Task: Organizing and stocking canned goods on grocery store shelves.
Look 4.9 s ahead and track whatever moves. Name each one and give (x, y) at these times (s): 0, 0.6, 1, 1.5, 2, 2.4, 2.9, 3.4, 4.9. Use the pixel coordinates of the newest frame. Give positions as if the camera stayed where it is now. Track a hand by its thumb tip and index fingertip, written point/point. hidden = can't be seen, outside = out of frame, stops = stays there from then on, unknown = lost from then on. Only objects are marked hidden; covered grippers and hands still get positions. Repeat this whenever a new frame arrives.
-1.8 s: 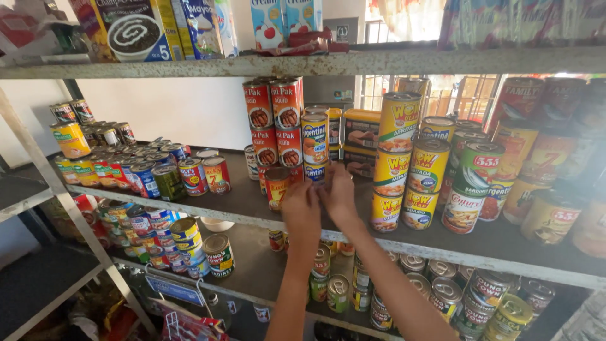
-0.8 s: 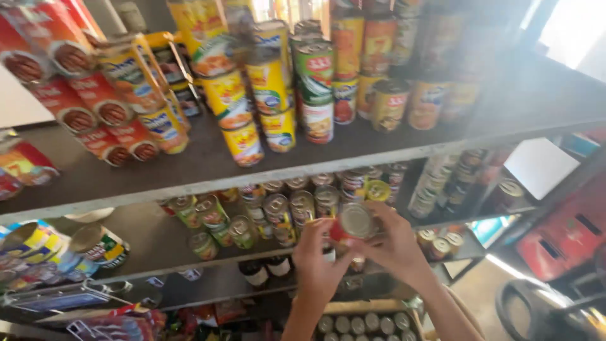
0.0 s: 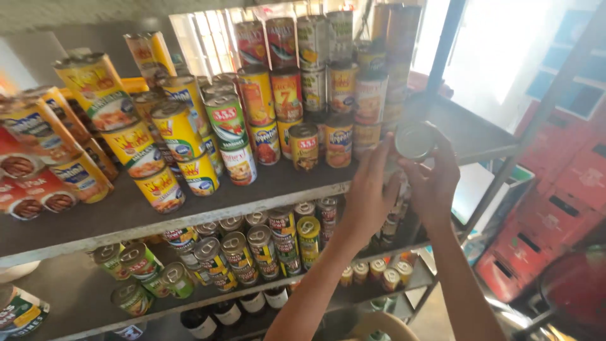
wide red Lucky 7 can: (415, 142) (389, 143) stops
yellow-orange Argentina can: (339, 141) (339, 141) (339, 141) (339, 142) (353, 140) (331, 153) (277, 166) hidden (275, 171)
yellow-orange Argentina can: (288, 138) (288, 138) (288, 138) (288, 138) (288, 138) (288, 138) (288, 138) hidden (296, 122)
slim red Lucky 7 can: (287, 95) (287, 95) (287, 95) (287, 95) (287, 95) (287, 95) (287, 95) (290, 87) (346, 107)
yellow 555 can: (304, 147) (304, 147) (304, 147) (304, 147) (304, 147) (304, 147) (323, 151) hidden (346, 151)
left hand: (397, 176)/(388, 134) (373, 183)/(365, 165) (307, 175)/(301, 169) (265, 173)/(264, 166) (346, 155)/(337, 124) (329, 169)/(314, 137) (284, 171)/(250, 134) (295, 136)/(286, 111) (288, 99)/(284, 98)
right hand: (399, 161)/(423, 127) (378, 156)/(399, 131) (371, 151)/(397, 124) (340, 146)/(333, 121) (353, 158)/(363, 140) (328, 164)/(347, 143) (316, 153)/(321, 123) (283, 84)/(299, 49) (340, 114)/(366, 70)

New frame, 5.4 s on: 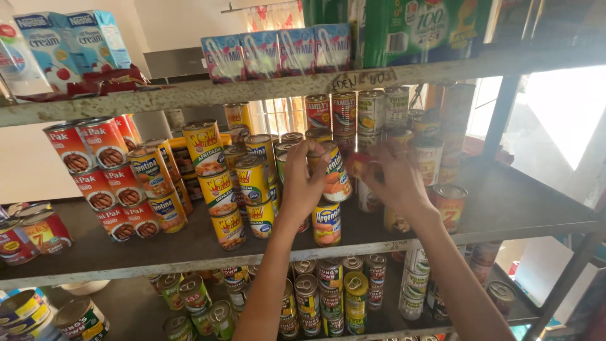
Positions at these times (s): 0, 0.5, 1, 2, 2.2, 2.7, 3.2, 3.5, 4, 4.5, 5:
yellow-orange Argentina can: (327, 224) (327, 224) (328, 225) (295, 229) (219, 244) (136, 235) (147, 230) stops
yellow-orange Argentina can: (332, 173) (324, 178) (323, 176) (290, 172) (201, 182) (118, 187) (124, 186) stops
slim red Lucky 7 can: (362, 166) (350, 212) stops
stack of three yellow Wow Ulam cans: (217, 190) (217, 190) (217, 190) (217, 190) (217, 190) (217, 190) (217, 190) (217, 190) (217, 190) (207, 186) (255, 179)
left hand: (328, 156)/(320, 153) (321, 158)/(316, 154) (329, 209)/(318, 195) (285, 211)/(281, 195) (198, 226)/(193, 212) (117, 218)/(118, 206) (123, 216)/(125, 207) (122, 217)/(122, 207) (187, 219)/(175, 216) (222, 213)/(209, 205) (261, 221)/(227, 195)
right hand: (362, 166)/(369, 143) (332, 191)/(329, 166) (323, 197)/(323, 169) (301, 211)/(296, 195) (215, 226)/(212, 206) (122, 218)/(130, 207) (143, 232)/(155, 219) (146, 241)/(153, 229) (205, 224)/(203, 217) (175, 173)/(205, 154) (240, 169)/(260, 137)

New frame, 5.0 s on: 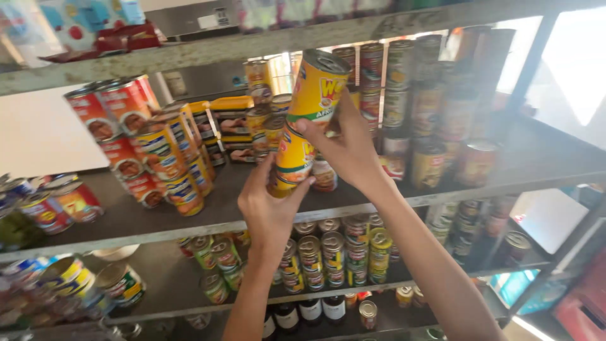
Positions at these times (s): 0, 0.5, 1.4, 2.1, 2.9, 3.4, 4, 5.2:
stack of three yellow Wow Ulam cans: (301, 137) (410, 180) (421, 269) (434, 247) (417, 231) (400, 239) stops
stack of two yellow Wow Ulam cans: (275, 137) (275, 137) (275, 137) (275, 137) (275, 137) (275, 137) (277, 163) (300, 168)
green 555 sardines can: (319, 136) (319, 136) (319, 136) (319, 136) (319, 136) (319, 136) (318, 138) (343, 138)
left hand: (311, 179)/(275, 154) (413, 227)/(382, 200) (424, 290)/(402, 266) (429, 269)/(407, 246) (421, 261)/(407, 239) (363, 231)/(361, 224) (289, 167)/(275, 163) (261, 138)/(242, 127)
right hand: (298, 124)/(315, 89) (409, 193)/(423, 150) (418, 288)/(425, 262) (426, 264)/(437, 250) (411, 236)/(423, 225) (419, 231)/(421, 223) (305, 164)/(334, 142) (283, 162)/(285, 152)

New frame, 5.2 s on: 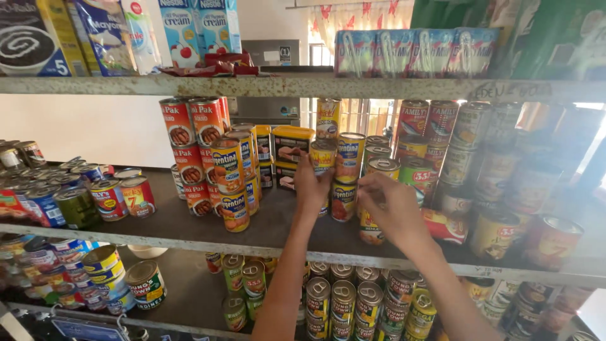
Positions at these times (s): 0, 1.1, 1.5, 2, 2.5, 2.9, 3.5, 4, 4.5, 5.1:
yellow Wow Ulam menudo can: (322, 157) (384, 137) (385, 142) stops
dark red Young's Town can: hidden (319, 193) (315, 189) (317, 211) (396, 337) (397, 311) (347, 281) stops
left hand: (333, 166)/(316, 153) (374, 172)/(367, 161) (328, 196)/(314, 181) (336, 225)/(318, 202) outside/(378, 322) (393, 323)/(383, 303) (349, 290)/(337, 268) (344, 295)/(335, 277) (393, 229)/(369, 201) (398, 228)/(377, 208)
right hand: (361, 194)/(363, 185) (380, 152)/(408, 132) (327, 193)/(322, 183) (353, 240)/(351, 209) outside/(388, 331) outside/(405, 320) (366, 290)/(363, 269) (372, 313)/(372, 294) (410, 225)/(421, 213) (405, 235)/(423, 213)

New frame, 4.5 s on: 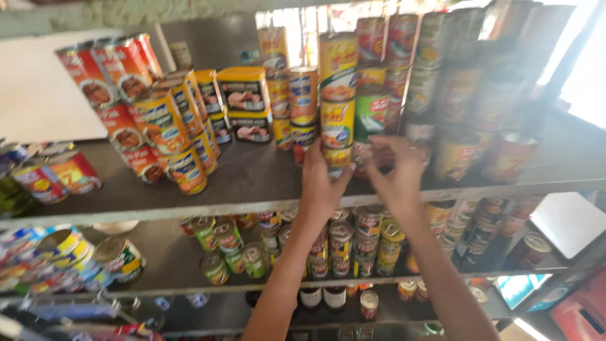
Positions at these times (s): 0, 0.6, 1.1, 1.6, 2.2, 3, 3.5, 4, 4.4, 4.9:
yellow Wow Ulam menudo can: (338, 66) (339, 69) (350, 66) (356, 68) stops
green 555 sardines can: (373, 114) (378, 115) (382, 115) (402, 103) (266, 246) (212, 250) stops
white Century Tuna can: (365, 159) (373, 156) (376, 159) (379, 159) stops
yellow-orange Argentina can: (303, 96) (303, 96) (303, 96) (303, 96) (303, 96) (303, 96) (303, 96) (301, 98) (288, 96) (254, 159)
Argentina corned beef can: (303, 142) (303, 142) (303, 142) (303, 142) (303, 142) (303, 142) (303, 142) (305, 139) (295, 138) (205, 177)
left hand: (350, 165)/(322, 138) (356, 163)/(334, 145) (364, 161)/(342, 145) (402, 146)/(386, 118) (264, 269)/(237, 247) (205, 257)/(191, 245) (256, 218)/(249, 214) (320, 133)/(291, 95) (313, 139)/(284, 117) (218, 180)/(175, 166)
right hand: (367, 158)/(376, 143) (364, 169)/(381, 144) (381, 149)/(392, 126) (394, 127)/(418, 101) (268, 268)/(269, 237) (221, 265)/(206, 251) (296, 231)/(288, 223) (308, 89)/(304, 59) (275, 104)/(291, 70) (231, 156)/(242, 135)

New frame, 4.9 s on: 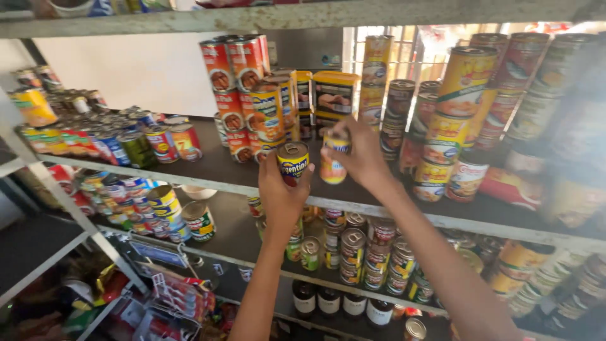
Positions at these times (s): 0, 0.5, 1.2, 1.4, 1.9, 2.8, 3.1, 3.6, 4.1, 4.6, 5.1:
yellow-orange Argentina can: (334, 156) (299, 168) (286, 166) (286, 166) (286, 166) (286, 166) (286, 166) (286, 166) (288, 158) (289, 157) (267, 158)
Argentina corned beef can: (293, 164) (242, 165) (360, 260) (408, 328) outside outside hidden hidden hidden hidden hidden
left hand: (310, 168)/(277, 149) (256, 161)/(238, 152) (374, 271)/(352, 237) outside/(408, 308) outside outside outside (306, 190)/(301, 180) (301, 165)/(289, 148) (300, 164)/(284, 144) (281, 163)/(264, 148)
right hand: (325, 149)/(340, 131) (294, 175)/(302, 146) (368, 287)/(366, 253) outside/(412, 304) outside outside outside (359, 209)/(358, 197) (299, 173)/(303, 160) (300, 177)/(302, 169) (307, 172)/(304, 161)

